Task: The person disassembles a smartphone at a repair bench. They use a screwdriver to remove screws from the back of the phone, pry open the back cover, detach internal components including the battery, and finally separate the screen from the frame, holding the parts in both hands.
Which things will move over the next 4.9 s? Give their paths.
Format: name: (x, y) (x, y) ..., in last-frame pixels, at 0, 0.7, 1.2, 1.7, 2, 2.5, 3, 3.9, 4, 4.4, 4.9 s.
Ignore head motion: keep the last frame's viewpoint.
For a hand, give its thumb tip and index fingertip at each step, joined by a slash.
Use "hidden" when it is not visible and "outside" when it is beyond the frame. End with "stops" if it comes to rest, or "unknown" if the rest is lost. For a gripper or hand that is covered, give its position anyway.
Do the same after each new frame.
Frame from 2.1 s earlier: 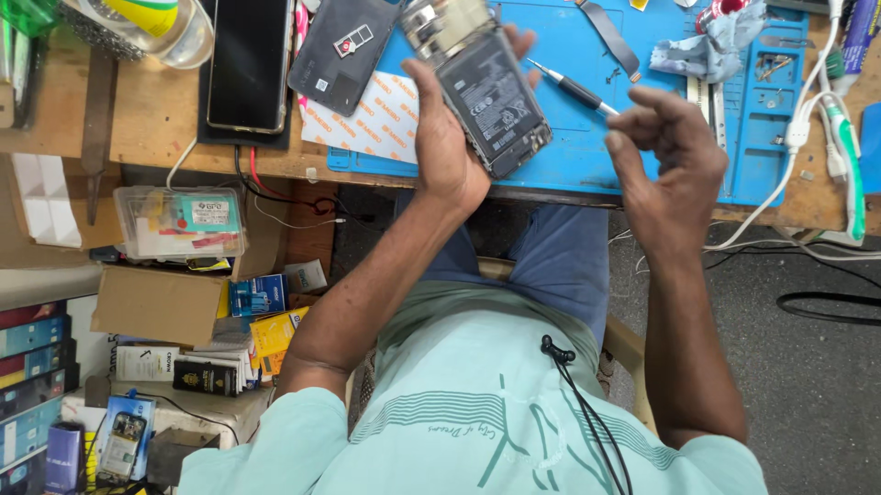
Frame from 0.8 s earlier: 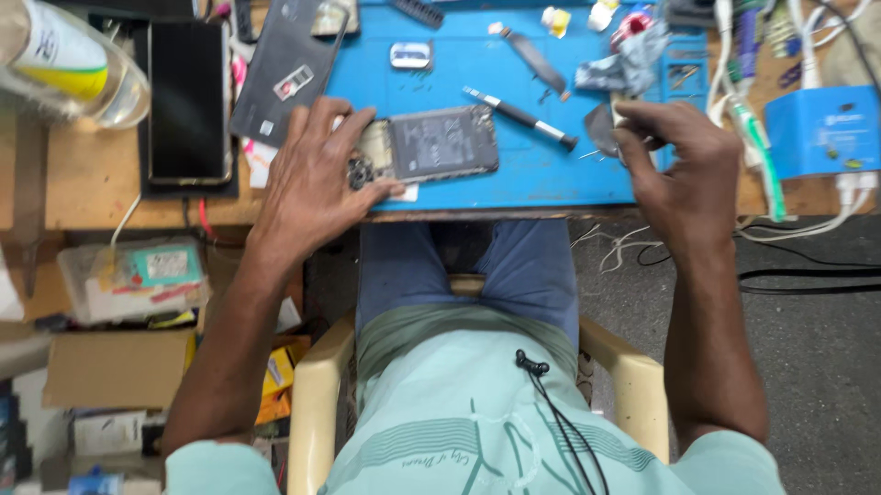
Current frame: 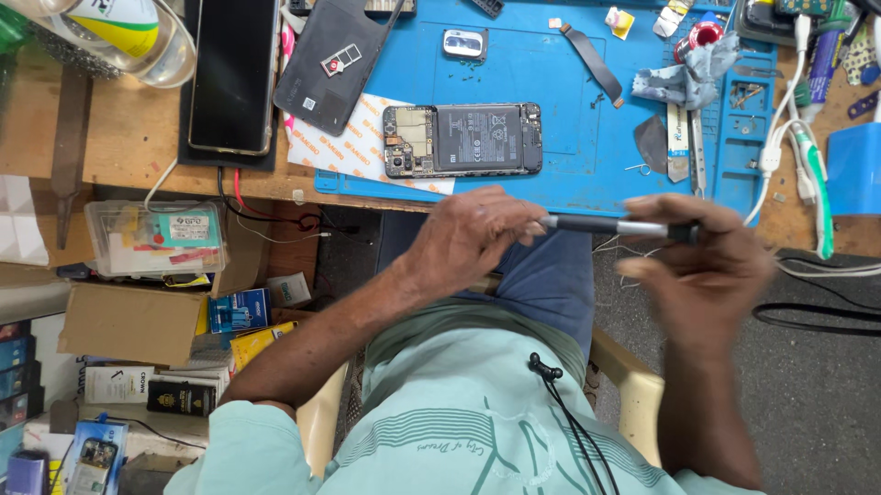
opened smartphone with exposed battery: (463, 140) (466, 134) (465, 136) (404, 145) (404, 145) (404, 145) (404, 145) (404, 145) (404, 145) (472, 149) (504, 155)
black and silver precision screwdriver: (613, 226) (587, 125) (581, 118) (563, 100) (570, 101) (562, 100) (561, 93) (574, 97) (577, 100) (583, 108) (594, 111)
left hand: (527, 230)/(544, 213) (506, 185)/(505, 148) (500, 181)/(504, 151) (519, 139)/(526, 65) (555, 139)/(553, 42) (557, 133)/(576, 48) (555, 141)/(560, 49) (489, 115)/(484, 60) (477, 154)/(465, 80) (474, 198)/(470, 101) (505, 161)/(518, 128)
right hand: (620, 241)/(653, 210) (561, 130)/(639, 77) (553, 124)/(622, 75) (552, 119)/(567, 56) (543, 116)/(562, 53) (552, 108)/(563, 56) (538, 113)/(568, 56) (548, 120)/(601, 40) (551, 120)/(602, 35) (557, 133)/(613, 50) (561, 124)/(643, 55)

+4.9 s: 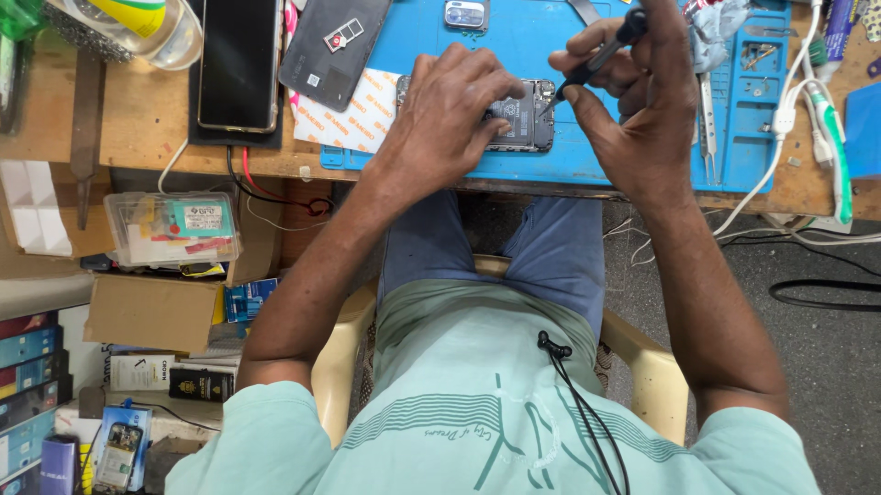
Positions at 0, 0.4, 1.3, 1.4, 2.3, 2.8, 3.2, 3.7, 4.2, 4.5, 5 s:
opened smartphone with exposed battery: (507, 118) (514, 120) (533, 124) (532, 123) (524, 121) (525, 121) (530, 121) (477, 114) (477, 114) (477, 114) (487, 112)
black and silver precision screwdriver: (595, 62) (618, 67) (659, 112) (646, 123) (690, 92) (691, 91) (693, 91) (694, 89) (686, 91) (688, 91) (670, 78)
small black plastic speaker cover: (544, 127) (544, 127) (544, 127) (544, 127) (542, 125) (540, 124) (544, 124) (511, 39) (468, 15) stops
left hand: (509, 128)/(521, 93) (530, 146)/(536, 106) (531, 146)/(544, 86) (521, 142)/(543, 82) (533, 168)/(533, 96) (528, 162)/(532, 80) (537, 163)/(544, 94) (508, 35)/outside (453, 12)/outside (475, 47)/(476, 20) (491, 164)/(486, 63)
right hand: (564, 85)/outside (585, 87)/(675, 12) (611, 125)/(718, 81) (599, 135)/(702, 97) (653, 114)/(772, 67) (653, 115)/(769, 71) (655, 103)/(775, 66) (657, 121)/(764, 73) (657, 119)/(764, 73) (655, 120)/(760, 70) (649, 94)/(683, 39)

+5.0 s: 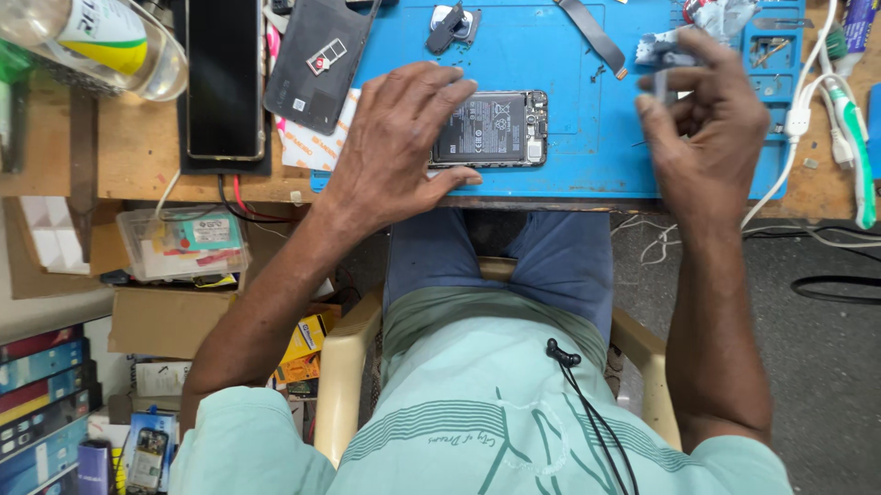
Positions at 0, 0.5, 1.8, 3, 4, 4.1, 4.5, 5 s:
opened smartphone with exposed battery: (475, 128) (464, 130) (461, 127) (449, 132) (453, 125) (451, 124) (449, 122) (445, 115)
black and silver precision screwdriver: (661, 94) (605, 103) (592, 123) stops
silver metal tweezers: hidden (705, 121) (705, 121) hidden hidden hidden (550, 180) (484, 173)
left hand: (480, 182)/(469, 81) (474, 181)/(450, 79) (439, 182)/(402, 89) (429, 185)/(384, 103) (433, 181)/(383, 91) stops
right hand: (646, 101)/(679, 44) (569, 141)/(572, 137) (555, 127)/(560, 120) (612, 73)/(604, 52) (819, 186)/(831, 148) unknown

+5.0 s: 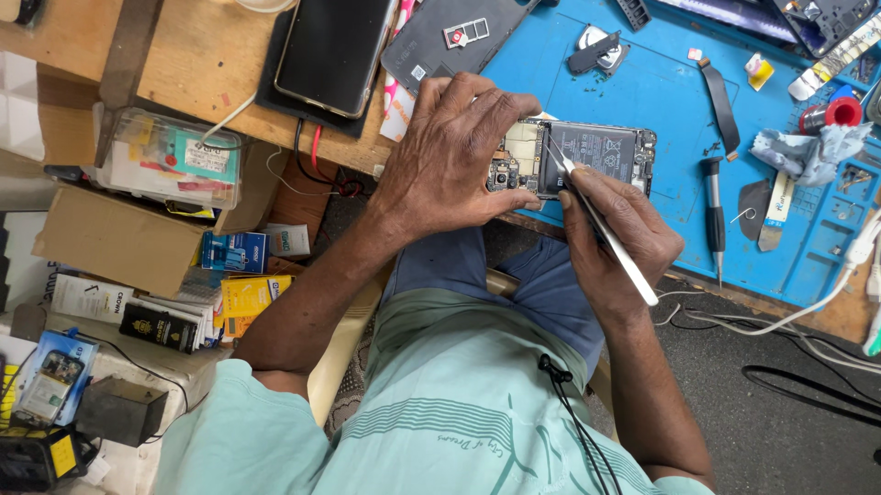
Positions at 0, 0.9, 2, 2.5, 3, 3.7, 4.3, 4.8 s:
opened smartphone with exposed battery: (570, 154) (572, 155) (573, 158) (572, 160) (573, 162) (578, 167) (609, 168) (607, 191)
silver metal tweezers: (606, 231) (587, 236) (575, 241) (583, 245) (598, 236) (737, 231) (751, 238) (743, 254)
left hand: (535, 211)/(534, 107) (532, 209)/(533, 107) (532, 207)/(534, 108) (533, 208)/(533, 110) (536, 208)/(533, 113) (565, 168)/(575, 127) (613, 215)/(634, 121) (655, 156)/(661, 137)
right hand: (567, 193)/(580, 170) (553, 198)/(564, 176) (542, 204)/(557, 182) (547, 203)/(557, 186) (566, 201)/(580, 182) (719, 197)/(731, 185) (739, 212)/(759, 195) (729, 238)/(754, 219)

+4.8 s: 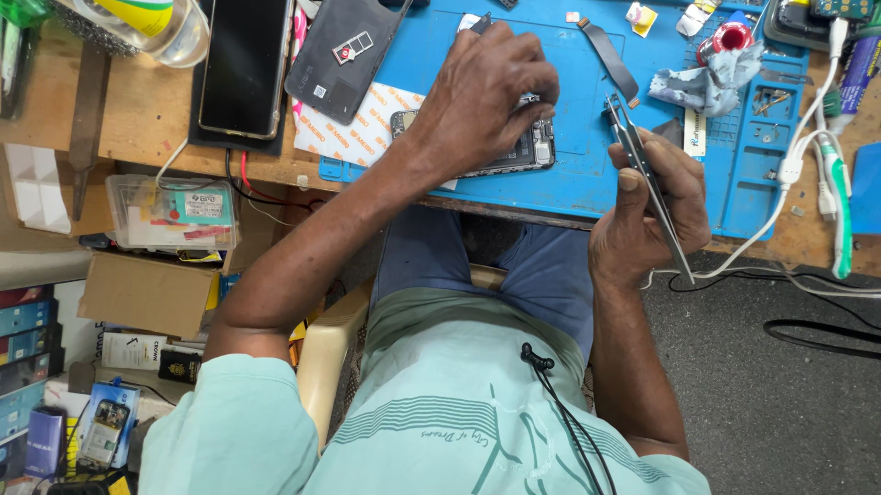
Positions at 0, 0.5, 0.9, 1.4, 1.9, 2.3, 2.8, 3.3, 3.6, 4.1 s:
opened smartphone with exposed battery: (507, 154) (476, 139) (476, 139) (472, 138) (474, 141) (469, 150) (494, 158) stops
silver metal tweezers: (652, 190) (659, 192) (653, 189) (641, 191) (653, 188) (687, 228) (636, 237) (624, 208) (641, 201) (633, 206)
left hand: (550, 112)/(547, 93) (511, 66)/(503, 64) (401, 84)/(387, 57) (452, 199)/(439, 126) (444, 184)/(428, 92) (450, 187)/(444, 95) (496, 205)/(516, 108) (500, 207)/(517, 115) (496, 205)/(524, 114) (495, 205)/(524, 116)
right hand: (624, 175)/(648, 151) (634, 174)/(651, 156) (631, 170)/(649, 150) (616, 172)/(631, 154) (625, 165)/(640, 149) (650, 200)/(665, 184) (589, 205)/(601, 193) (579, 180)/(594, 162) (589, 178)/(600, 159) (575, 181)/(585, 168)

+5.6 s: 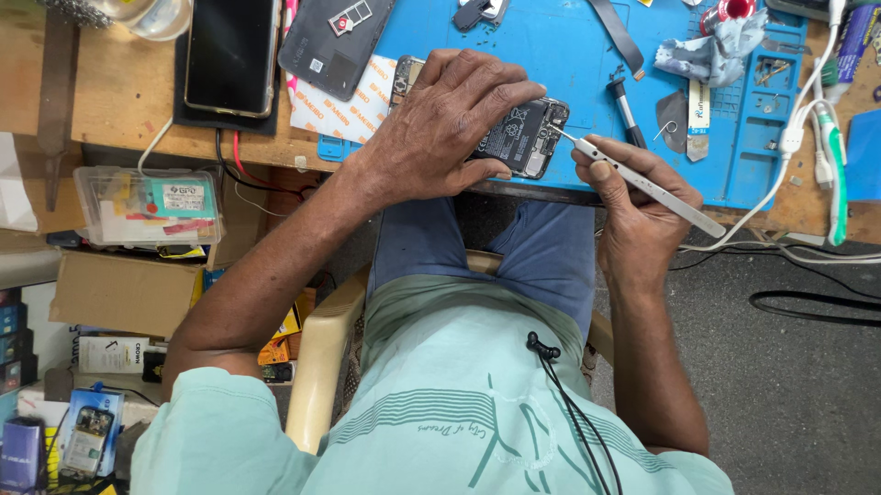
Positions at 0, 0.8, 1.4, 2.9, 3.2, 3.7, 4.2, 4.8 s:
silver metal tweezers: (639, 182) (645, 166) (657, 167) (645, 196) (628, 198) (625, 215) (584, 230) (563, 235)
left hand: (505, 180)/(539, 86) (515, 189)/(540, 98) (509, 188)/(538, 96) (508, 180)/(528, 82) (507, 181)/(530, 74) (507, 183)/(530, 75) (509, 182)/(525, 75) (524, 151)/(519, 105)
right hand: (594, 161)/(599, 143) (611, 152)/(610, 137) (626, 147)/(627, 133) (601, 165)/(614, 146) (590, 167)/(600, 151) (583, 182)/(588, 173) (552, 197)/(564, 185) (535, 208)/(547, 195)

